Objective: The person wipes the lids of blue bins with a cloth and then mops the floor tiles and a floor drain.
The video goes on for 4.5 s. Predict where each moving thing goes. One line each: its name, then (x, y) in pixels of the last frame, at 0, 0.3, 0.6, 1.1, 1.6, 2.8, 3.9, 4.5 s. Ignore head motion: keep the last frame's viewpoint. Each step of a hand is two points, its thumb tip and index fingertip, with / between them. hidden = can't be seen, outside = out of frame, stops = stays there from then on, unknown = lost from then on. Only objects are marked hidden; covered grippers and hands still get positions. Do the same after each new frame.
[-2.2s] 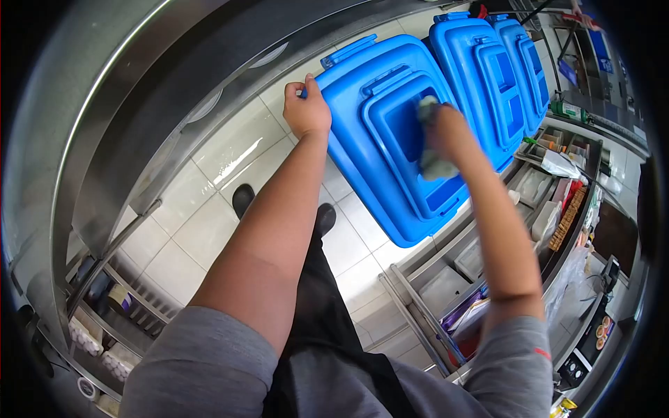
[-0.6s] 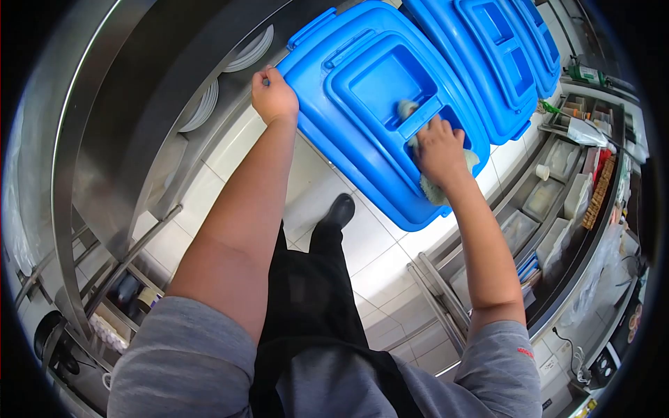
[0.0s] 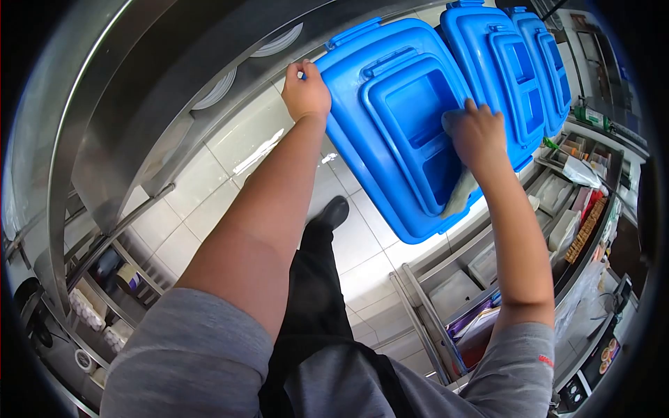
green cleaning cloth: (458, 178) (479, 134) (487, 130) (468, 193) (448, 174) (452, 198) (390, 55) (482, 176)
blue lidded bin: (408, 131) (408, 130) (406, 129) (405, 126) (404, 126) (399, 125) (411, 135) (389, 135)
right hand: (463, 128)/(449, 115) (500, 122)/(478, 103) (445, 119)/(447, 115) (480, 177)/(466, 171) (447, 193)/(441, 156) (470, 181)/(477, 183) (338, 60)/(328, 46) (482, 187)/(490, 178)

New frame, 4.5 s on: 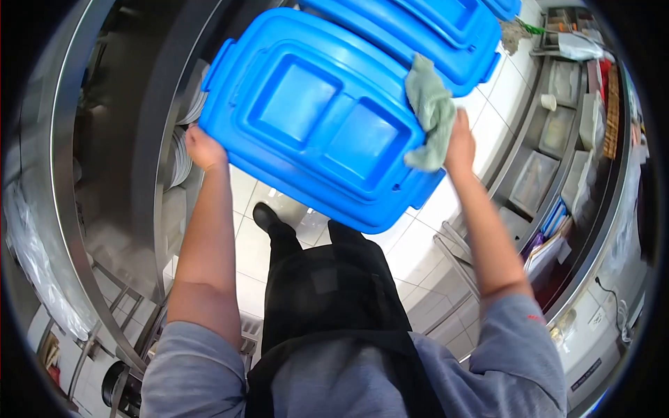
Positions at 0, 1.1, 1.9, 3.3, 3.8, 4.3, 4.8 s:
green cleaning cloth: (431, 113) (376, 245) (394, 326) (352, 321) (422, 221) (453, 76) outside
blue lidded bin: (322, 123) (335, 132) (416, 257) (408, 353) (408, 353) (408, 353) hidden
blue lidded bin: (413, 31) (413, 31) (413, 31) (413, 31) (413, 31) (399, 3) (380, 9)
left hand: (192, 126)/(201, 124) (196, 105)/(209, 100) (382, 249)/(381, 233) (343, 295)/(347, 283) (353, 154)/(351, 143) outside outside
right hand: (436, 126)/(443, 109) (369, 229)/(373, 224) (424, 316)/(414, 306) (362, 321)/(358, 317) (449, 230)/(434, 212) (458, 92)/(469, 79) outside

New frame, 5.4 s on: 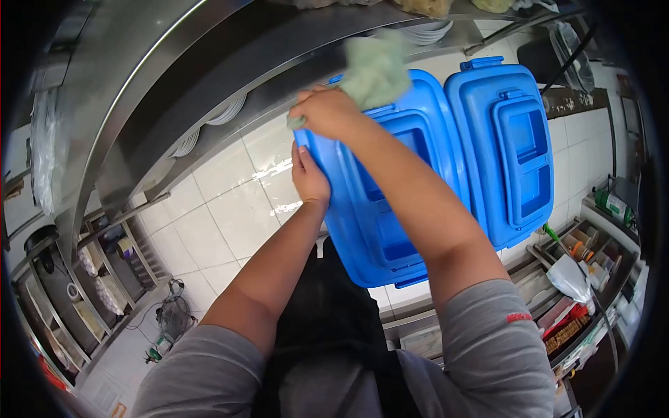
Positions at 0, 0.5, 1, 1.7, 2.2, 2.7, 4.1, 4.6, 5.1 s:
green cleaning cloth: (371, 71) (342, 240) (319, 202) (399, 198) (383, 160) (392, 173) (393, 185) (402, 195) (447, 305)
left hand: (301, 147)/(297, 138) (268, 153)/(306, 140) (292, 164)/(316, 158) (305, 162)/(306, 160) stops
right hand: (304, 128)/(295, 120) (338, 268)/(338, 262) (317, 204)/(308, 186) (413, 187)/(411, 162) (378, 185)/(375, 172) (398, 168)/(399, 153) (386, 123)/(382, 114) (339, 186)/(340, 181) (453, 281)/(449, 282)

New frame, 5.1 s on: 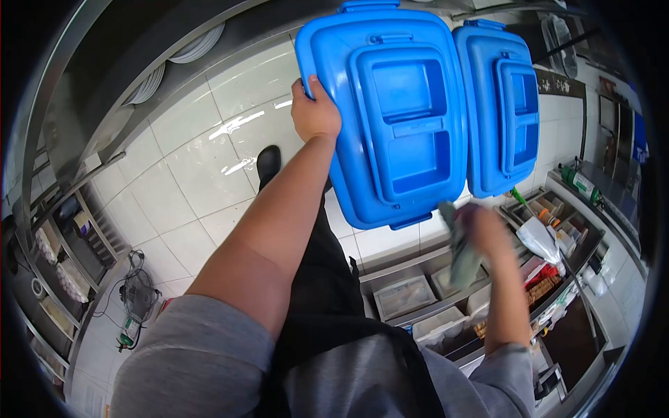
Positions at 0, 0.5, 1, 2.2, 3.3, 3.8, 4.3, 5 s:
green cleaning cloth: (459, 242) (454, 171) (415, 170) (417, 195) (431, 212) (387, 239) (412, 140) (333, 234)
right hand: (465, 217)/(459, 218) (457, 163)/(465, 150) (417, 145)/(429, 138) (404, 179)/(407, 181) (465, 194)/(471, 189) (428, 215)/(427, 195) (418, 121)/(409, 129) (333, 248)/(342, 234)

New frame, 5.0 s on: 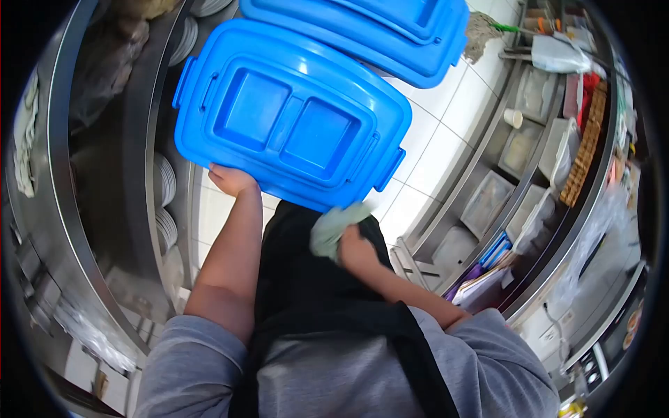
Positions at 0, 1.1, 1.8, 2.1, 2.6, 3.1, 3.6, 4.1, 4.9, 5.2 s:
green cleaning cloth: (337, 230) (384, 260) (373, 358) (366, 350) (389, 366) (338, 311) (376, 212) (455, 43) outside outside
blue lidded bin: (291, 117) (341, 164) (368, 307) (368, 325) (381, 328) (387, 312) (387, 312) (387, 312) hidden hidden
blue lidded bin: (366, 29) (366, 29) (366, 29) (366, 29) (366, 29) (366, 29) (366, 29) (355, 3) (342, 21) (354, 13)
left hand: (209, 165)/(216, 157) (296, 172)/(292, 158) (338, 324)/(333, 313) (370, 343)/(381, 335) (364, 337)/(376, 333) (278, 250)/(282, 234) (349, 209)/(348, 194) outside/(240, 14) outside/(240, 14) (230, 22)/(244, 12)
right hand: (343, 240)/(346, 222) (394, 256)/(374, 250) (366, 349)/(372, 349) (365, 346)/(370, 348) (385, 357)/(391, 364) (346, 311)/(343, 310) (372, 221)/(378, 206) (444, 43)/(458, 40) outside outside

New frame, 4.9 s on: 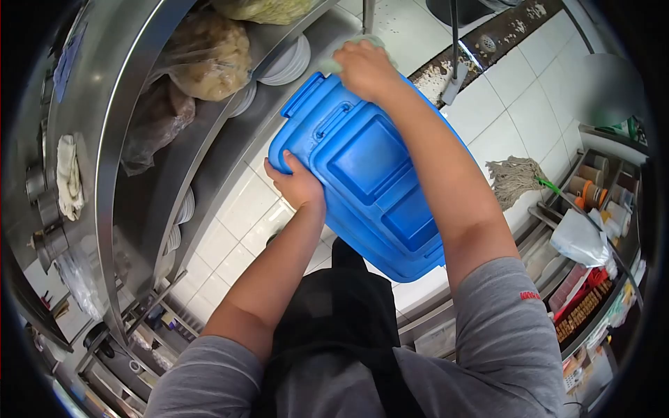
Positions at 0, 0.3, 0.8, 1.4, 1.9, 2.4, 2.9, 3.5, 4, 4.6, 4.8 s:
green cleaning cloth: (350, 52) (317, 103) (416, 269) (419, 299) (418, 229) (416, 235) (402, 235) (376, 165) (377, 205) (492, 240) (451, 267)
blue lidded bin: (371, 172) (388, 164) (386, 162) (387, 167) (390, 162) (393, 164) (394, 165) (393, 165) (393, 165) (392, 166) (388, 166)
left hand: (283, 154)/(267, 163) (254, 177)/(273, 158) (269, 155)/(285, 145) (301, 144)/(296, 125) (353, 135)/(346, 110) (363, 143)/(343, 110) (361, 141)/(342, 110) (334, 139)/(339, 113) (332, 144)/(335, 113) (343, 159)/(335, 111) (346, 159)/(341, 113)
right hand: (344, 74)/(340, 61) (277, 145)/(277, 137) (429, 281)/(431, 270) (420, 290)/(434, 278) (408, 214)/(416, 195) (402, 218)/(430, 208) (415, 208)/(411, 197) (382, 156)/(402, 139) (360, 175)/(365, 177) (497, 227)/(499, 223) (447, 274)/(436, 263)

